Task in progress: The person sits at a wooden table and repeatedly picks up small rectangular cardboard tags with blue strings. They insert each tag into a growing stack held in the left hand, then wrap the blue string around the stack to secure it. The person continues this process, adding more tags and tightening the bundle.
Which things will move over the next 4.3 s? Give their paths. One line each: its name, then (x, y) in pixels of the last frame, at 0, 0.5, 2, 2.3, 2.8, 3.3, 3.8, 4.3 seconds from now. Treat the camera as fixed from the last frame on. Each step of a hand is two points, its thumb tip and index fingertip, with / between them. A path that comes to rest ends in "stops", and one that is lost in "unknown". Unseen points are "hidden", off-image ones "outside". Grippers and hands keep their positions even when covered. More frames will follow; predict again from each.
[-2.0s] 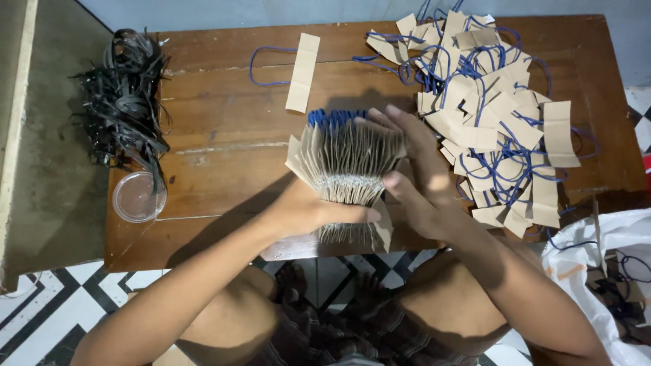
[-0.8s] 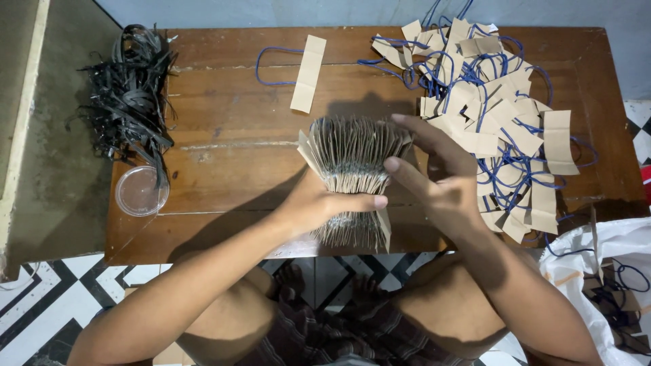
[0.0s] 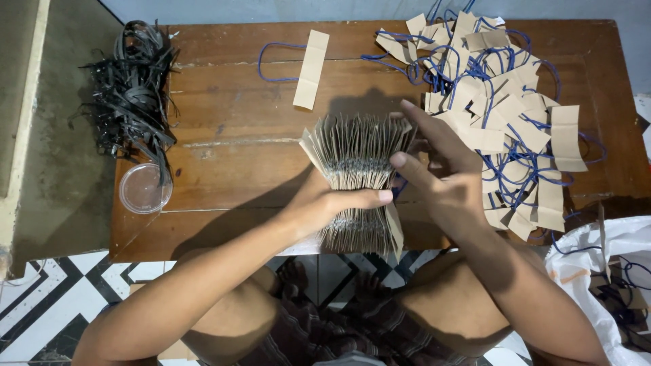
stack of cardboard tags with blue strings: (358, 181) (358, 179) (296, 134) (305, 140) (343, 161) (342, 193) (339, 212) (336, 215)
left hand: (411, 196)/(382, 139) (388, 201)/(387, 149) (335, 140)/(331, 118) (347, 152)/(340, 123) (378, 196)/(367, 137) (379, 217)/(381, 169) (360, 246)/(371, 206) (352, 250)/(363, 224)
right hand: (391, 159)/(408, 103) (391, 162)/(406, 116) (352, 183)/(361, 157) (363, 183)/(369, 151) (351, 176)/(356, 142) (378, 168)/(378, 117) (386, 208)/(379, 138) (379, 214)/(357, 161)

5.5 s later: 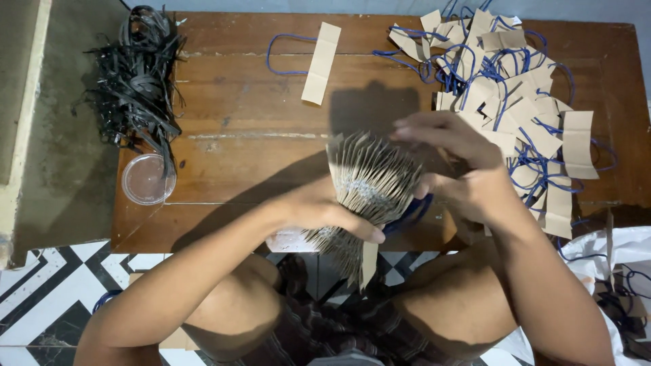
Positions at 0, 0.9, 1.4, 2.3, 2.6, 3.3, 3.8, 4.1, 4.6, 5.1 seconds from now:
stack of cardboard tags with blue strings: (363, 203) (371, 203) (377, 180) (385, 186) (370, 158) (292, 105) (287, 103) (297, 104) (325, 119) (333, 124)
cardboard tag with blue string loop: hidden hidden hidden hidden hidden hidden (488, 83) (494, 101) (491, 110) (463, 112)
left hand: (383, 237)/(415, 195) (408, 238)/(415, 189) (402, 198)/(406, 177) (409, 229)/(422, 185) (387, 187)/(391, 155) (322, 96)/(301, 85) (319, 99)/(305, 74) (330, 101)/(314, 76) (354, 121)/(353, 104) (361, 130)/(361, 113)
right hand: (412, 187)/(408, 139) (409, 193)/(371, 143) (392, 180)/(422, 82) (375, 179)/(371, 141) (423, 147)/(409, 91) (443, 141)/(462, 101) (486, 101)/(500, 83) (506, 88)/(520, 75) (497, 83)/(507, 73) (474, 95)/(495, 96)

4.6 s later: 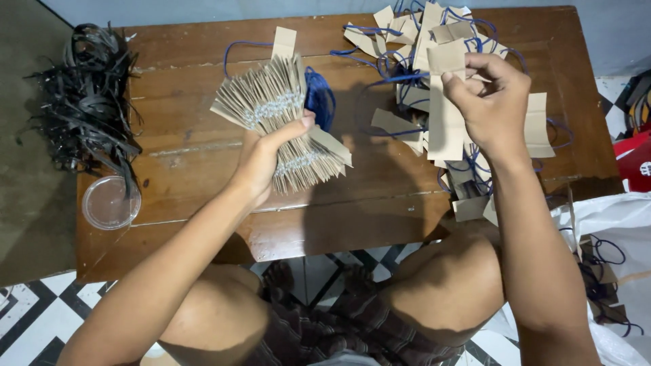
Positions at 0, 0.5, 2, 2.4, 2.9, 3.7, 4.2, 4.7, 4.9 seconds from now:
stack of cardboard tags with blue strings: (283, 126) (291, 131) (317, 142) (325, 139) (328, 150) (272, 123) (264, 122) (303, 143) (307, 144)
cardboard tag with blue string loop: (447, 102) (418, 107) hidden hidden hidden hidden hidden hidden hidden
left hand: (310, 125)/(310, 109) (318, 134)/(318, 117) (349, 172)/(322, 117) (352, 181)/(343, 130) (332, 176)/(342, 155) (301, 119)/(288, 90) (297, 120)/(283, 103) (336, 165)/(301, 113) (343, 162)/(310, 109)
right hand: (448, 75)/(456, 64) (426, 89)/(446, 88) (352, 144)/(362, 92) (340, 176)/(355, 80) (339, 193)/(322, 149) (329, 178)/(323, 139) (324, 160)/(323, 132) (329, 135)/(331, 94) (340, 132)/(344, 88)

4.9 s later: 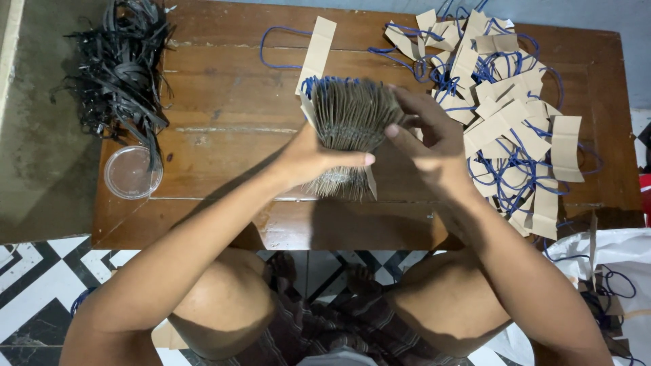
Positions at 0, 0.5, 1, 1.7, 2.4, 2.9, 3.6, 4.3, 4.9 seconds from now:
stack of cardboard tags with blue strings: (348, 138) (348, 139) (348, 146) (333, 125) (304, 113) (300, 113) (306, 118) (303, 119) (324, 126)
cardboard tag with blue string loop: (431, 128) (431, 128) (431, 128) (431, 128) (403, 136) (398, 126) (397, 147) (402, 130) (405, 150)
left hand: (384, 161)/(351, 104) (392, 158)/(363, 103) (392, 166)/(369, 113) (354, 137)/(351, 116) (343, 120)/(319, 97) (330, 126)/(319, 94) (343, 127)/(312, 97) (338, 121)/(325, 106) (353, 150)/(333, 106)
right hand: (385, 130)/(394, 87) (392, 125)/(401, 91) (383, 133)/(394, 85) (428, 104)/(427, 70) (412, 152)/(415, 133) (401, 140)/(405, 129) (400, 147)/(402, 134) (410, 128)/(420, 98) (391, 134)/(386, 108)

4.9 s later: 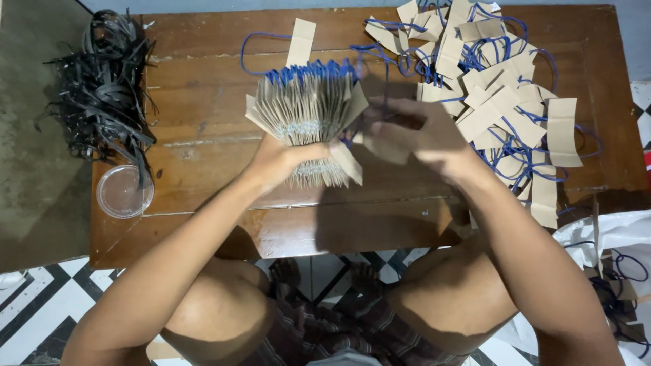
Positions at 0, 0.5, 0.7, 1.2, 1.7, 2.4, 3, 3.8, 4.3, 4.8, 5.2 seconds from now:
stack of cardboard tags with blue strings: (308, 127) (298, 125) (307, 127) (325, 131) (319, 155) (335, 180) (333, 167) (285, 121) (290, 150) (304, 172) (312, 180)
cardboard tag with blue string loop: (384, 146) (357, 153) (371, 124) hidden hidden hidden hidden hidden hidden hidden hidden
left hand: (338, 149)/(317, 105) (329, 146)/(317, 105) (337, 151)/(325, 102) (369, 173)/(344, 118) (342, 170)/(351, 151) (365, 200)/(368, 145) (382, 191)/(357, 126) (301, 126)/(314, 110) (292, 169)/(325, 147) (311, 221)/(334, 174) (317, 230)/(341, 185)
right hand: (374, 130)/(369, 103) (341, 182)/(336, 113) (359, 153)/(374, 82) (350, 146)/(355, 114) (352, 162)/(393, 81) (367, 153)/(366, 97) (358, 140)/(370, 78) (340, 174)/(349, 112) (354, 158)/(365, 108) (377, 160)/(365, 121) (373, 153)/(355, 115)

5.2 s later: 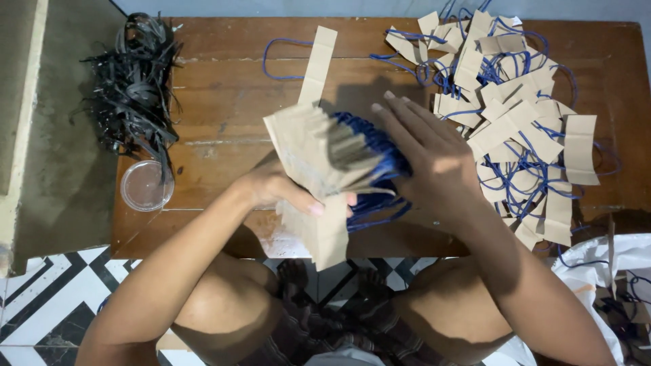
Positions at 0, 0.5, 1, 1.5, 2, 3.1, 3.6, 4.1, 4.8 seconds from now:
stack of cardboard tags with blue strings: (325, 178) (329, 177) (365, 198) (384, 218) (396, 238) (358, 177) (320, 137) (325, 132) (317, 136)
left hand: (328, 226)/(354, 185) (327, 208)/(356, 175) (350, 246)/(361, 216) (373, 261)/(384, 239) (375, 244)/(389, 239) (371, 222)/(385, 186) (354, 151)/(340, 109) (361, 160)/(344, 114) (347, 194)/(346, 137)
right hand: (386, 155)/(371, 116) (395, 159)/(378, 133) (384, 150)/(383, 108) (382, 159)/(375, 108) (394, 161)/(382, 129) (398, 146)/(405, 81) (349, 160)/(357, 126) (358, 151)/(361, 136) (373, 179)/(348, 181)

